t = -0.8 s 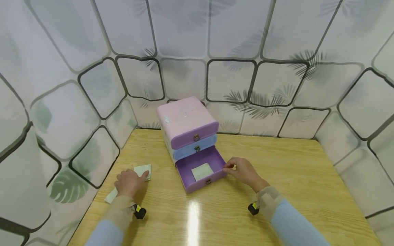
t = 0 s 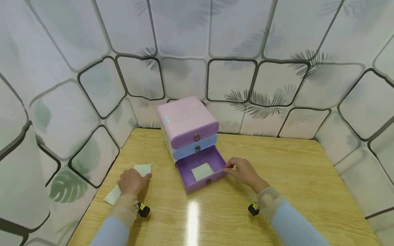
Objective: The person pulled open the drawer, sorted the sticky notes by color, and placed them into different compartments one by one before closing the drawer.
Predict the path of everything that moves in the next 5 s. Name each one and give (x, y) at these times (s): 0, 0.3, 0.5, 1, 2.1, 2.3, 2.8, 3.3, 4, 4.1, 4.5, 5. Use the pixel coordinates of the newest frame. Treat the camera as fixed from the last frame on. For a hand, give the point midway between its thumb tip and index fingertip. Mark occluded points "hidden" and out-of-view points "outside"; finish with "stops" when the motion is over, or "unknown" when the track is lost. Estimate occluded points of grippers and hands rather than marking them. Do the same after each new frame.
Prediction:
pale green sticky note pad: (143, 171) (143, 170) (144, 169) (145, 169) (167, 166) (175, 167) (191, 163) (197, 164) (200, 168) (201, 169) stops
left hand: (143, 176) (143, 174) (143, 172) (139, 166) (163, 161) (172, 161) (186, 157) (193, 157) (194, 165) (194, 167) (197, 173) (199, 170)

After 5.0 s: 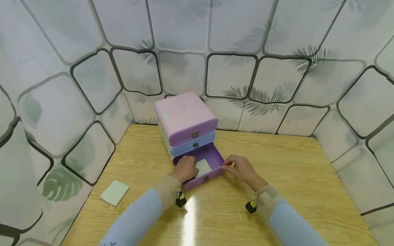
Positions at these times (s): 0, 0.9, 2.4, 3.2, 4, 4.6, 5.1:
pale green sticky note pad: (114, 193) (114, 193) hidden (119, 189) (118, 192) (123, 194) (128, 193)
left hand: (197, 168) (194, 166) (131, 177) (121, 188) (120, 190) (123, 185) (125, 180)

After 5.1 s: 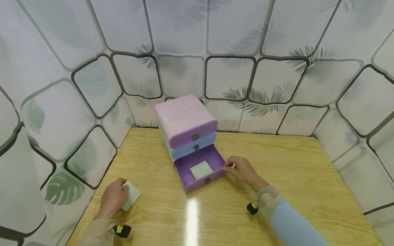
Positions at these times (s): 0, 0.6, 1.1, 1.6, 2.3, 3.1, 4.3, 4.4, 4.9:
pale green sticky note pad: (130, 195) (145, 189) (156, 182) (169, 178) (185, 171) (196, 167) (199, 169) stops
left hand: (127, 183) (140, 176) (152, 171) (164, 167) (178, 164) (189, 161) (192, 165) stops

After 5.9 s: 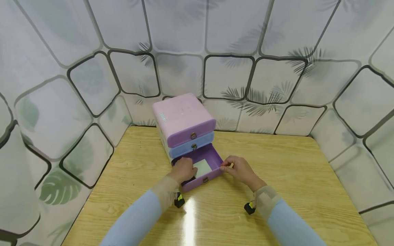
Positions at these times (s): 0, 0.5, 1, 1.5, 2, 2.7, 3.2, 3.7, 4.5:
left hand: (193, 170) (193, 154) (174, 130) (180, 126) (181, 128) stops
right hand: (221, 168) (220, 168) (221, 168) (221, 168) (220, 168) (218, 173) (209, 184) (205, 185) (206, 181)

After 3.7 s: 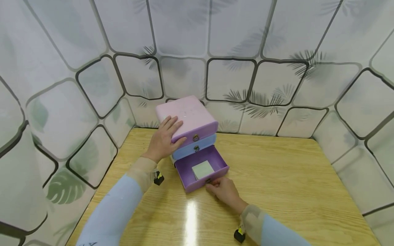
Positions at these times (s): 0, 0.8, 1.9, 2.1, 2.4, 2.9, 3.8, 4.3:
purple plastic bottom drawer: (202, 171) (202, 170) (201, 169) (200, 168) (200, 167) (198, 163) (194, 157) hidden
right hand: (208, 186) (209, 182) (207, 179) (206, 177) (204, 175) (200, 168) (196, 160) unknown

